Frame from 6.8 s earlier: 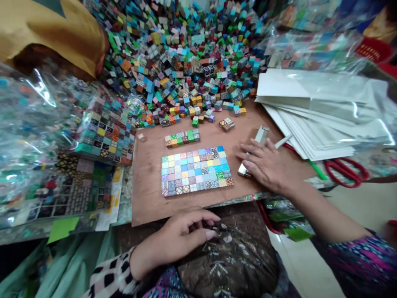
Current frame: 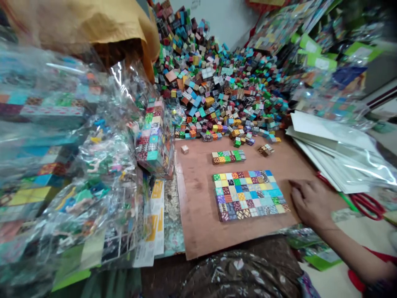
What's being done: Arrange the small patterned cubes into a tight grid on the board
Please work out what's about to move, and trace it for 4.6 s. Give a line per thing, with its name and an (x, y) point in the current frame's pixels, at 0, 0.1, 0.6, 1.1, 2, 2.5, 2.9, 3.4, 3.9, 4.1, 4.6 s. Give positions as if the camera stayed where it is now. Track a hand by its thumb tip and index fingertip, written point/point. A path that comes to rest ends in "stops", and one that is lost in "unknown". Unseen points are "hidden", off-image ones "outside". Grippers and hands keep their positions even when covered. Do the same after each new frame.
large rectangular grid of patterned cubes: (249, 195) (249, 195) (249, 195) (249, 195) (251, 191) (252, 192) (248, 193) (247, 192) (251, 193) (253, 194) (259, 194)
right hand: (293, 188)/(287, 181) (293, 188)/(288, 181) (293, 187)/(286, 181) (300, 185)/(289, 180) (289, 174)/(274, 157) (281, 178)/(267, 159) (264, 220)/(254, 176) (259, 214)/(253, 176) (259, 217)/(252, 178) (262, 219)/(250, 183) (268, 158)/(259, 148)

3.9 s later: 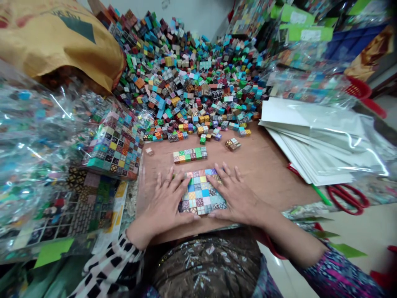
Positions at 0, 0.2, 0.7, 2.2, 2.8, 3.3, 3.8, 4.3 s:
long strip of patterned cubes: (190, 155) (190, 155) (190, 155) (185, 163) (183, 161) stops
left hand: (197, 218)/(191, 178) (200, 221)/(198, 185) (172, 164)/(173, 155) (167, 171)/(169, 162) (174, 170)/(174, 160) (172, 167)/(168, 154) (166, 165)/(162, 154) (165, 163)/(161, 154)
right hand: (209, 215)/(207, 177) (208, 217)/(204, 182) (223, 156)/(219, 146) (192, 168)/(193, 160) (191, 166)/(193, 158) (194, 165)/(194, 156) (248, 202)/(241, 196) (248, 207)/(235, 203)

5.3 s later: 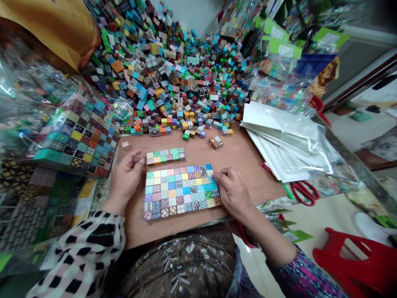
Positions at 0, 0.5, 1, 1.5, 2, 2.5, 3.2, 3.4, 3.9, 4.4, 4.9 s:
long strip of patterned cubes: (166, 156) (166, 156) (166, 156) (166, 157) (174, 191) (173, 208) (170, 208) (171, 207) (171, 207) (170, 206) (170, 204)
left hand: (144, 160)/(141, 151) (144, 160)/(141, 152) (148, 161)/(142, 151) (154, 165)/(154, 152) (152, 203)/(159, 186) (147, 226)/(155, 196) (147, 223)/(148, 197) (146, 223)/(149, 201) (150, 220)/(154, 200) (155, 221)/(155, 195) (175, 215)/(176, 192)
right hand: (221, 181)/(211, 178) (218, 172)/(208, 170) (215, 150)/(211, 142) (179, 160)/(176, 154) (191, 196)/(183, 187) (189, 216)/(181, 196) (181, 215)/(174, 199) (182, 218)/(174, 197) (183, 216)/(178, 200) (189, 195)/(184, 176) (219, 153)/(217, 148)

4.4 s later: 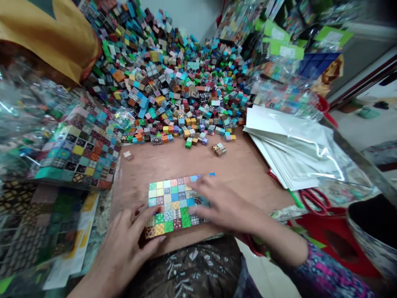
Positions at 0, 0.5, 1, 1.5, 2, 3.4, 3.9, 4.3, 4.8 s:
small cluster of brown and white cubes: (219, 149) (224, 155) (207, 213) (204, 217) (204, 211) stops
small cluster of orange, brown and teal cubes: hidden hidden hidden hidden hidden (216, 154) (237, 176) (235, 176) (234, 179)
left hand: (159, 236)/(158, 208) (180, 230)/(179, 204) (180, 229)/(181, 207) (180, 227)/(182, 207) (180, 231)/(179, 203) (144, 196)/(147, 187) (130, 203)/(126, 194) (132, 206)/(130, 197) (134, 210)/(132, 200)
right hand: (193, 208)/(187, 188) (222, 160)/(220, 155) (205, 222)/(197, 207) (199, 225)/(194, 208) (205, 202)/(201, 181) (212, 158)/(210, 147) (231, 180)/(230, 166) (231, 181)/(232, 168) (234, 182)/(231, 172)

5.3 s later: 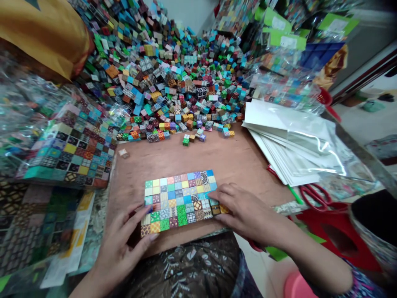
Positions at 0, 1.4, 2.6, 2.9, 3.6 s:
small cluster of green and yellow cubes: (188, 140) (188, 140) (188, 144) (193, 146) (208, 150)
left hand: (151, 232)/(150, 206) (147, 196)/(151, 184) (189, 154)/(198, 137) (185, 147)/(194, 140) (200, 141)/(197, 134)
right hand: (219, 216)/(208, 199) (218, 158)/(211, 155) (202, 143)/(194, 135) (188, 153)/(190, 142) (208, 156)/(207, 148)

